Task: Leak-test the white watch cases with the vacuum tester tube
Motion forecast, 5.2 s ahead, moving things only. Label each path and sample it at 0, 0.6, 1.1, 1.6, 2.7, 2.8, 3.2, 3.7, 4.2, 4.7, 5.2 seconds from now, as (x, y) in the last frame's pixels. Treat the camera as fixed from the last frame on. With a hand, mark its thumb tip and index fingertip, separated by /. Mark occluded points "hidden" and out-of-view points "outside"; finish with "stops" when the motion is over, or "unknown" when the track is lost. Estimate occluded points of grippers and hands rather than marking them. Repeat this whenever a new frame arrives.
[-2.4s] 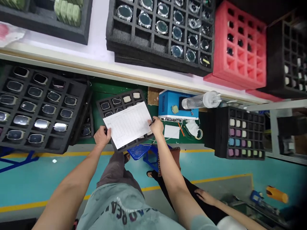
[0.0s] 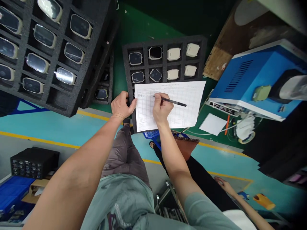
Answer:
black pen: (171, 101) (171, 101) (171, 101) (165, 99) (166, 99) (170, 99) (169, 99) (171, 100) (162, 100) (163, 100) (170, 101)
right hand: (158, 95)/(155, 96) (159, 94)/(155, 96) (158, 94)/(153, 96) (153, 93)/(149, 95) (153, 94)/(150, 95) (156, 94)/(152, 95) (156, 94)/(152, 95) (157, 94)/(154, 95) (150, 95)/(147, 96) (151, 95)/(148, 96) (157, 95)/(153, 96)

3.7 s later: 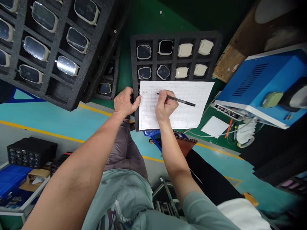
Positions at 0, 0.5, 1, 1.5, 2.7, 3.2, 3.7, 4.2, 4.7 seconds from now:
black pen: (177, 99) (168, 99) (169, 99) (176, 100) (181, 101) (179, 100) (178, 99) (175, 99) (174, 99)
right hand: (164, 92)/(159, 93) (156, 93)/(152, 93) (157, 93)/(153, 93) (163, 93)/(159, 94) (170, 92)/(163, 92) (168, 92)/(161, 93) (166, 91)/(161, 92) (162, 92)/(156, 94) (162, 92)/(157, 93)

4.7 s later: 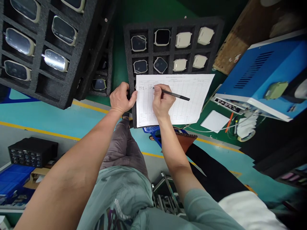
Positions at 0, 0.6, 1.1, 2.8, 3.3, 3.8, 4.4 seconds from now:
white paper record sheet: (173, 100) (172, 101) (165, 97) (258, 187) hidden hidden hidden
black pen: (172, 94) (184, 103) (197, 116) hidden hidden outside outside
left hand: (137, 91)/(129, 91) (136, 92)/(129, 91) (132, 87)/(125, 85) (130, 123)/(127, 112) unknown
right hand: (158, 87)/(154, 89) (177, 92)/(172, 84) (196, 109)/(200, 105) (214, 205)/(211, 203) unknown

